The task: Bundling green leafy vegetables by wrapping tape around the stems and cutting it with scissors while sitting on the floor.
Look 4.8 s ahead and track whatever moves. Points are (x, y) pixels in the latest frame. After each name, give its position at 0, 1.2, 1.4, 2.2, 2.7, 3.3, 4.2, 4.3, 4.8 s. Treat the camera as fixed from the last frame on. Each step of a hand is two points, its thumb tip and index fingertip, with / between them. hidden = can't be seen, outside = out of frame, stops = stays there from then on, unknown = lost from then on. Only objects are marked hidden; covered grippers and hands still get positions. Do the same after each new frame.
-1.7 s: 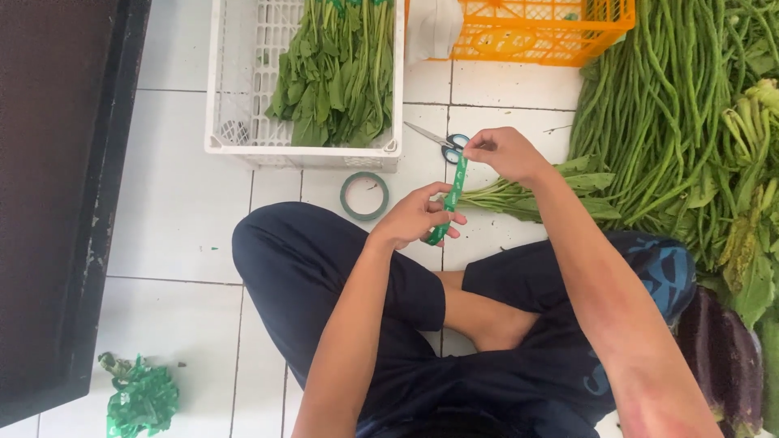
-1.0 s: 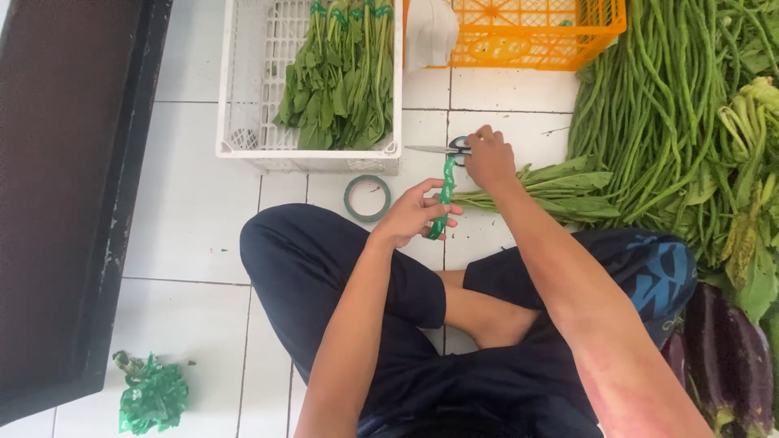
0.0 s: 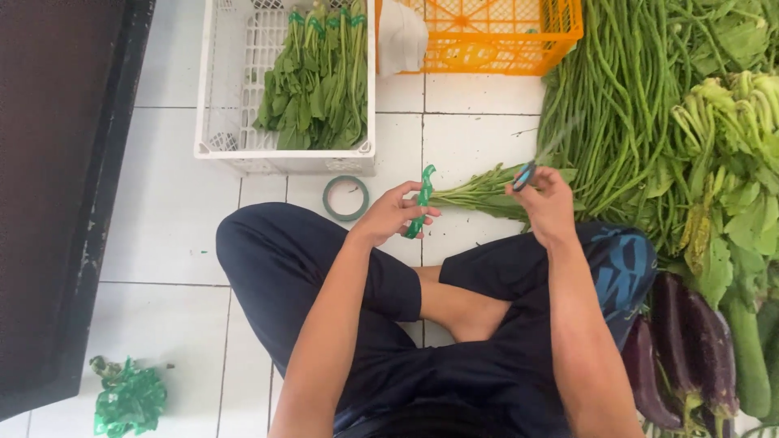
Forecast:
blue-handled scissors: (536, 162) (471, 219) (470, 219) (476, 216) (469, 156) (430, 143) stops
green tape strip: (426, 186) (433, 188) (435, 188) (426, 179) (426, 196) (426, 191) (432, 183) (435, 184) (444, 194)
thin tape roll: (414, 224) (419, 223) (419, 224) (412, 216) (407, 208) hidden hidden hidden (399, 206)
left hand: (425, 209)/(431, 191) (427, 211)/(437, 194) (428, 212)/(438, 195) (421, 207)/(428, 182) (413, 216)/(420, 192) (415, 204)/(417, 186) (420, 189)/(429, 188) (424, 189)/(429, 190) (435, 197)/(438, 194)
right hand: (515, 185)/(531, 174) (487, 233)/(481, 226) (486, 233)/(480, 226) (492, 231)/(486, 219) (476, 173)/(486, 170) (460, 179)/(468, 170) (475, 199)/(477, 190) (471, 200)/(472, 191) (453, 206)/(452, 199)

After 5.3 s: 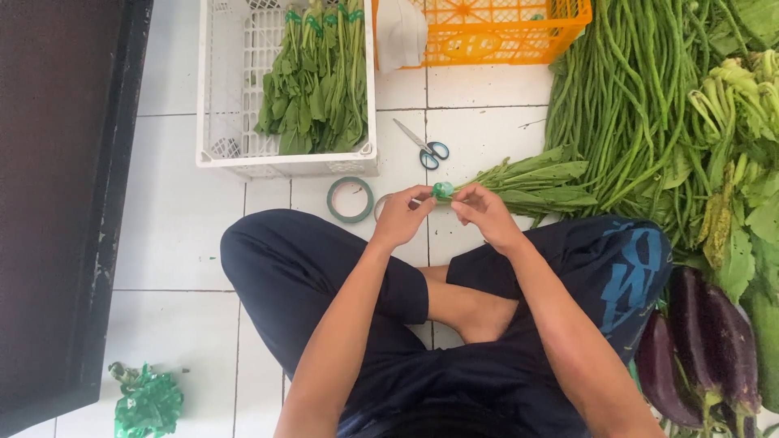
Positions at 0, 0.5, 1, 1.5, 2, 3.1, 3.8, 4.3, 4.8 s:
green tape strip: (443, 191) (443, 195) (445, 195) (449, 194) (453, 199) (461, 202) (468, 194) (468, 192) (465, 199)
left hand: (433, 201)/(436, 193) (434, 200)/(438, 194) (437, 200)/(435, 191) (434, 198)/(436, 188) (436, 213)/(441, 200) (447, 225)/(445, 201) (499, 329)/(468, 307) unknown
right hand: (452, 204)/(454, 199) (451, 204)/(453, 203) (458, 203)/(454, 196) (465, 197)/(459, 208) (476, 191)/(466, 200) (477, 184)/(477, 180) (481, 185)/(482, 180) (480, 181)/(480, 178) (475, 189)/(475, 185)

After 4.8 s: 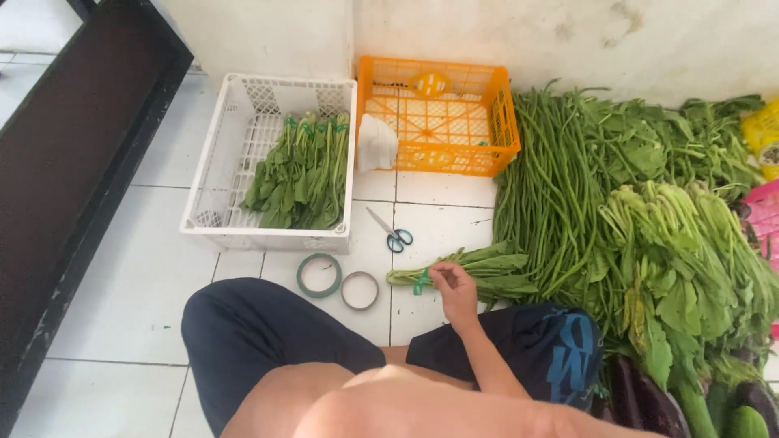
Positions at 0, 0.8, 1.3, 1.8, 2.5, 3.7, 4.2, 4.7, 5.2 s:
green tape strip: (421, 281) (429, 279) (410, 277) (410, 277) (416, 269) (397, 263) stops
bunch of leafy greens: (475, 273) (475, 273) (475, 273) (475, 273) (459, 264) stops
right hand: (429, 272)/(429, 269) (435, 269)/(437, 265) (418, 269)/(420, 265) (420, 267)/(421, 265) (425, 265)/(425, 260) (409, 261)/(403, 252) stops

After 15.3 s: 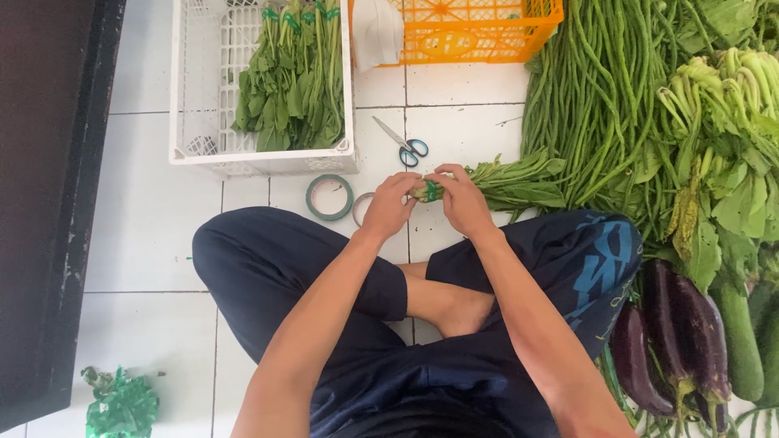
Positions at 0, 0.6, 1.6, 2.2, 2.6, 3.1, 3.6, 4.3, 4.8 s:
right hand: (449, 189)/(427, 180) (448, 193)/(430, 160) (454, 196)/(442, 162) (457, 191)/(444, 159) (450, 189)/(427, 169) (449, 187)/(426, 170) (456, 182)/(441, 160) (457, 180)/(448, 154) (456, 182)/(443, 160)

